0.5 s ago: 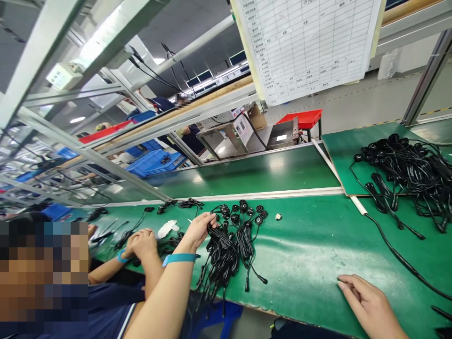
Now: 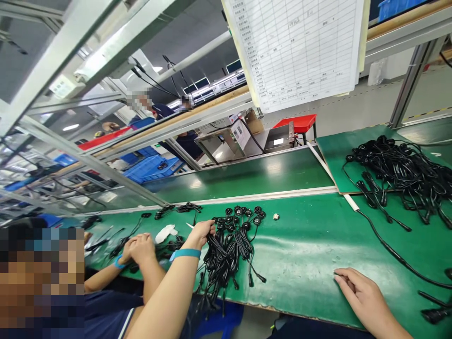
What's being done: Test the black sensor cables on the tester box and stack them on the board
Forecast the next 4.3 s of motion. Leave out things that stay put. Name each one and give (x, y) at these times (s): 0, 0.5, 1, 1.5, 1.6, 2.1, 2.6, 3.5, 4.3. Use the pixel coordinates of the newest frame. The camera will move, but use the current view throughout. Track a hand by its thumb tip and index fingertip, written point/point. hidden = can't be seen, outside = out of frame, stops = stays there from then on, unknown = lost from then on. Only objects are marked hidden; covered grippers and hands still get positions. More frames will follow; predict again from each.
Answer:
black sensor cable: (216, 245) (204, 232) (321, 246) (334, 265) (336, 264) (338, 264) (337, 261) (329, 228) (329, 228)
black sensor cable: (216, 245) (204, 232) (321, 248) (339, 269) (340, 268) (343, 269) (342, 267) (341, 264) (341, 248)
black sensor cable: (216, 245) (204, 232) (321, 250) (339, 272) (340, 271) (344, 271) (343, 269) (346, 270) (349, 268)
black sensor cable: (216, 245) (204, 232) (321, 253) (339, 272) (340, 271) (344, 273) (343, 271) (346, 274) (348, 281)
left hand: (217, 212)/(217, 219) (191, 207)/(188, 219) (297, 213)/(294, 215) (300, 280)/(301, 277) (301, 288)/(303, 291) (289, 244)/(284, 232) (293, 253)/(288, 238) (288, 258)/(295, 250) (291, 251)/(288, 246)
right hand: (338, 278)/(335, 277) (328, 280)/(327, 277) (317, 278)/(311, 255) (343, 284)/(360, 297) (345, 283)/(359, 290) (354, 276)/(350, 250) (347, 269)/(351, 264) (356, 290)/(357, 277) (355, 249)/(355, 243)

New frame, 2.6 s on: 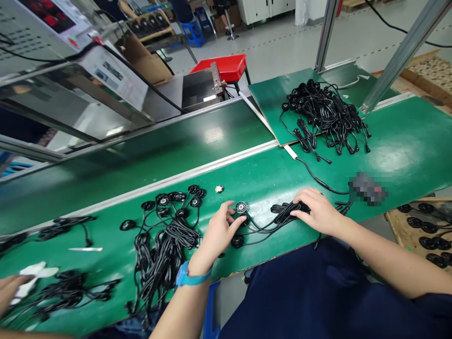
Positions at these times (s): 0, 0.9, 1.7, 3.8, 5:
black sensor cable: (284, 208) (275, 182) stops
black sensor cable: (288, 211) (288, 209) (286, 196) (282, 196) (282, 196)
left hand: (245, 218)/(236, 206) (240, 225)/(246, 214) (240, 219)/(237, 214) (225, 203)/(219, 209) (236, 248)/(233, 243)
right hand: (292, 211)/(295, 206) (300, 223)/(300, 213) (297, 192)/(297, 187) (294, 192)/(293, 194) unknown

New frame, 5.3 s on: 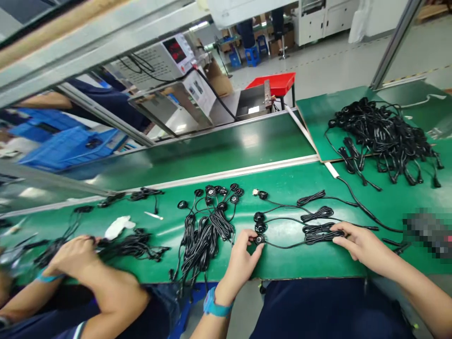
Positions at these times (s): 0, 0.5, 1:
small white and black part: (256, 192) (253, 203) (249, 216)
left hand: (260, 244)/(257, 237) (257, 193)/(252, 192) (246, 219)/(245, 219)
right hand: (335, 237)/(331, 233) (345, 250)/(340, 240) (382, 252)/(376, 247)

